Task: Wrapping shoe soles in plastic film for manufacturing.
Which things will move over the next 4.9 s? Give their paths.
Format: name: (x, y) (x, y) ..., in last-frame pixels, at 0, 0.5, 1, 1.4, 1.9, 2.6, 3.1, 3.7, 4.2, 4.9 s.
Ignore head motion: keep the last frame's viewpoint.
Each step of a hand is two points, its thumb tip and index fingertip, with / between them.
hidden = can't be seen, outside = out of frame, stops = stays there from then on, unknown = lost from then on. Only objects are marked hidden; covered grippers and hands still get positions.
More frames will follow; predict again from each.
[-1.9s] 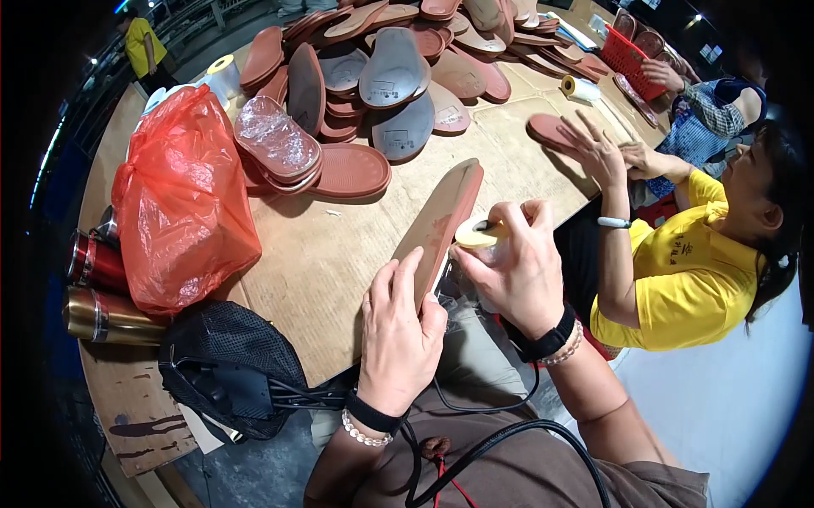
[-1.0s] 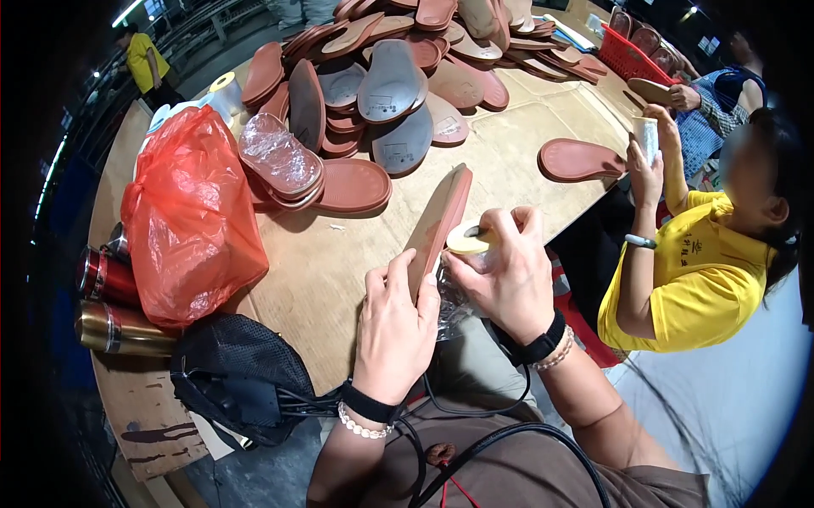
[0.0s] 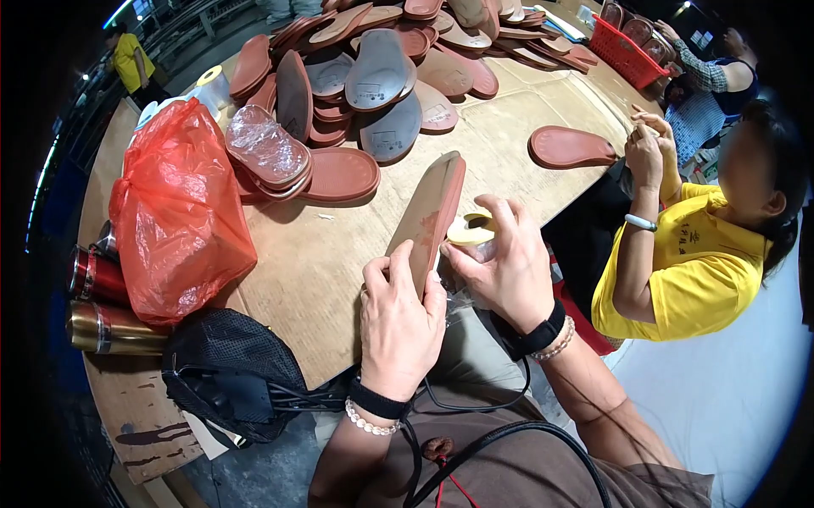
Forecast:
reddish-brown shoe sole with tan top: (422, 237) (423, 242) (421, 259) (425, 260) (424, 262) (421, 261) (423, 267) (421, 266) (421, 264) (414, 266)
roll of plastic film with yellow tape: (472, 239) (472, 249) (472, 276) (482, 269) (480, 273) (471, 275) (476, 278) (481, 264) (480, 265) (469, 257)
left hand: (430, 276)/(405, 244) (430, 287)/(399, 247) (424, 314)/(402, 263) (430, 313)/(406, 261) (433, 316)/(408, 262) (427, 299)/(398, 263) (419, 306)/(400, 267) (416, 309)/(398, 269) (424, 310)/(400, 270) (417, 308)/(387, 248)
right hand: (450, 244)/(484, 215) (447, 258)/(477, 225) (458, 289)/(466, 246) (454, 282)/(485, 247) (455, 283)/(481, 249) (447, 281)/(475, 247) (457, 298)/(475, 254) (456, 273)/(487, 239) (456, 272)/(487, 242) (450, 260)/(481, 230)

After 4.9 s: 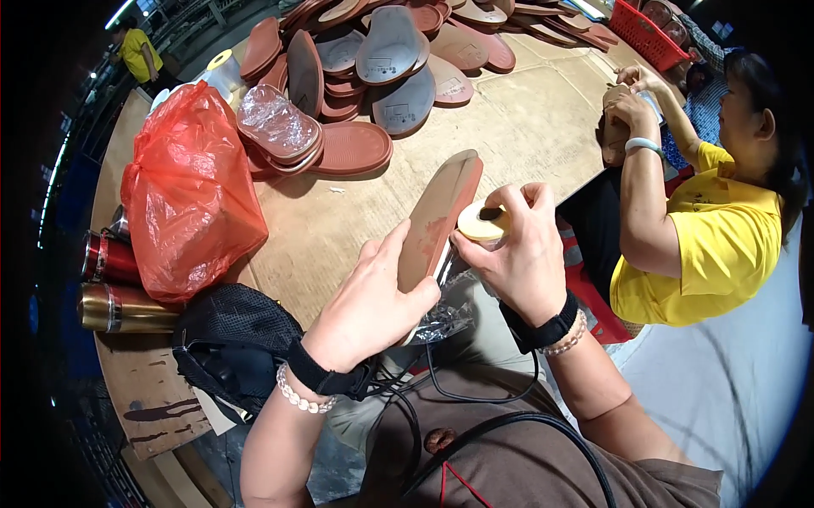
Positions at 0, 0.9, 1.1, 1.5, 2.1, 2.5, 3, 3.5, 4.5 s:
roll of plastic film with yellow tape: (483, 231) (474, 225) (475, 223) (488, 236) (498, 219) (503, 212) (512, 225) (507, 222) (498, 202)
left hand: (428, 283)/(400, 222) (433, 239)/(400, 230) (432, 241)/(399, 231) (432, 239)/(401, 230) (429, 244)/(400, 234) (430, 245)/(397, 230) (420, 244)/(414, 221) (414, 267)/(463, 260) (427, 255)/(431, 227)
right hand: (463, 234)/(495, 203) (455, 240)/(484, 193) (468, 235)/(480, 187) (467, 231)/(477, 197) (473, 220)/(490, 180) (480, 211)/(491, 167) (486, 215)/(481, 191) (477, 213)/(472, 190) (473, 208)/(500, 171)

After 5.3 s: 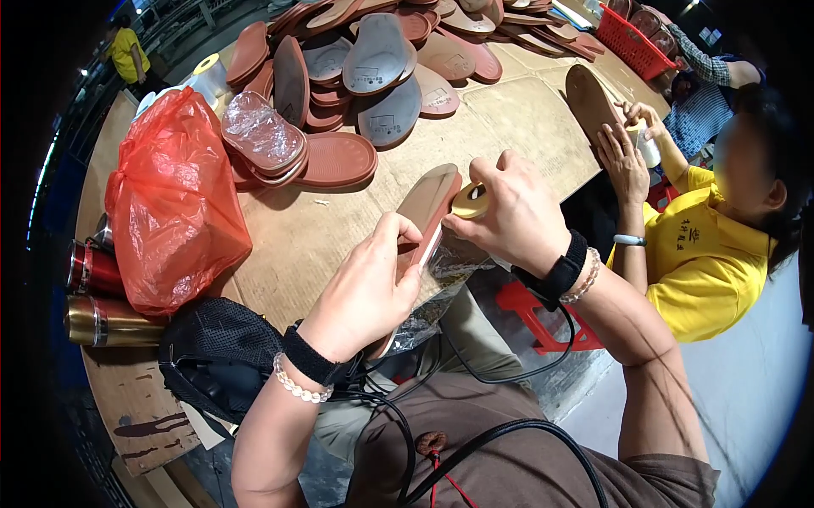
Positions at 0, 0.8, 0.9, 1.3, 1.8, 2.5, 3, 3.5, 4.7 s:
left hand: (414, 267)/(409, 239) (415, 260)/(408, 239) (415, 265)/(408, 241) (416, 260)/(408, 242) (417, 262)/(408, 244) (412, 260)/(402, 236) (415, 263)/(407, 239) (412, 270)/(404, 225) (410, 290)/(402, 236)
right hand: (454, 218)/(481, 183) (452, 219)/(478, 182) (452, 219)/(478, 182) (452, 219)/(478, 183) (452, 217)/(478, 183) (450, 219)/(474, 183) (454, 222)/(478, 181) (451, 219)/(477, 182) (465, 236)/(493, 197)

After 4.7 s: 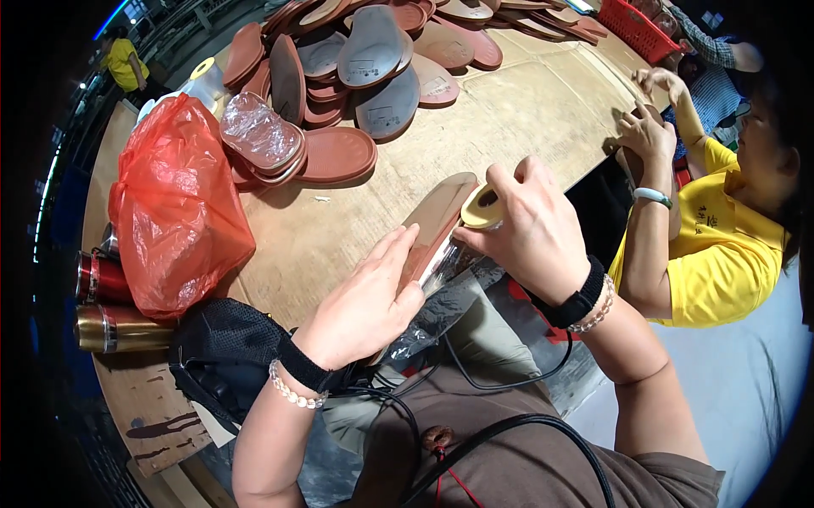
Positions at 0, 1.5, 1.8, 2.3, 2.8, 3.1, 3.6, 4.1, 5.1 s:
reddish-brown shoe sole with tan top: (413, 257) (398, 262) (402, 260) (402, 271) stops
roll of plastic film with yellow tape: (487, 215) (504, 257) (507, 258) (514, 263) (511, 263) (508, 260) (508, 256) (506, 253) (511, 257)
left hand: (412, 285)/(404, 230) (396, 293)/(395, 267) (401, 293)/(404, 269) (395, 302)/(401, 274) (397, 301)/(401, 277) (390, 318)/(392, 281) (380, 313)/(394, 292) (381, 316)/(399, 290) (391, 328)/(414, 286)
right hand: (468, 228)/(495, 187) (472, 270)/(497, 224) (478, 271)/(503, 219) (486, 281)/(504, 223) (480, 285)/(499, 233) (479, 280)/(499, 230) (478, 273)/(497, 225) (478, 272)/(498, 223) (492, 283)/(503, 226)

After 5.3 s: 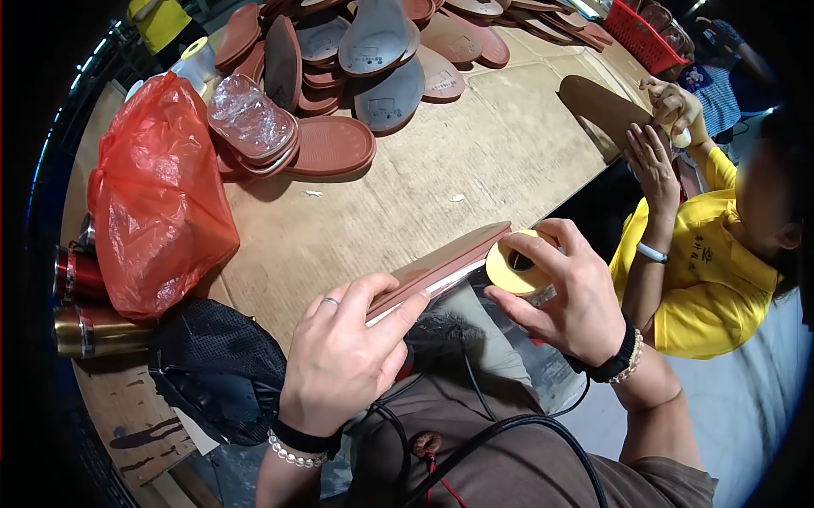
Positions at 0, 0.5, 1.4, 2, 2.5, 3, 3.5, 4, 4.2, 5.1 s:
roll of plastic film with yellow tape: (519, 269) (516, 271) (517, 271) (529, 278) (525, 273) (525, 269) (530, 261) (537, 256) stops
left hand: (384, 338)/(421, 295) (393, 342)/(431, 295) (405, 328)/(429, 281) (397, 335)/(446, 284) (400, 339)/(444, 286) (405, 339)/(451, 283) (405, 338)/(455, 278) (403, 339)/(452, 279) (404, 339)/(453, 280) (412, 330)/(452, 283)
right hand: (498, 296)/(513, 240) (491, 296)/(511, 244) (498, 298)/(513, 238) (505, 304)/(523, 247) (502, 293)/(522, 241) (502, 286)/(523, 240) (508, 270)/(532, 233) (511, 256)/(541, 229) (508, 254)/(541, 229) (510, 247)/(541, 226)

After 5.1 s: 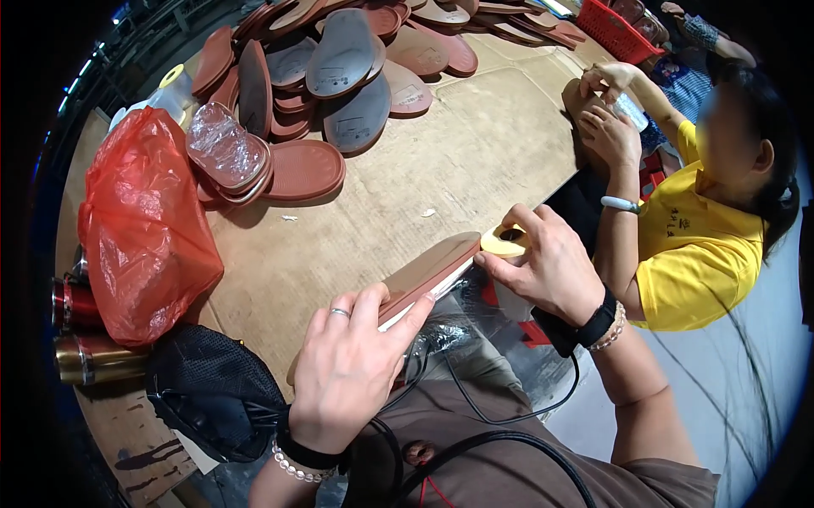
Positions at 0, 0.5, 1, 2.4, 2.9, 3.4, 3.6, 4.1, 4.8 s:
roll of plastic film with yellow tape: (510, 264) (506, 273) (507, 273) (504, 276) (504, 281) stops
left hand: (390, 347)/(425, 299) (379, 348)/(425, 293) (373, 342)/(421, 288) (391, 350)/(411, 301) (397, 346)/(410, 302) (394, 350)/(414, 300) (409, 342)/(420, 302) (427, 326)/(443, 282) (418, 317)/(452, 271)
right hand: (483, 257)/(514, 233) (478, 256)/(493, 223) (477, 251)/(483, 230) (479, 259)/(486, 233) stops

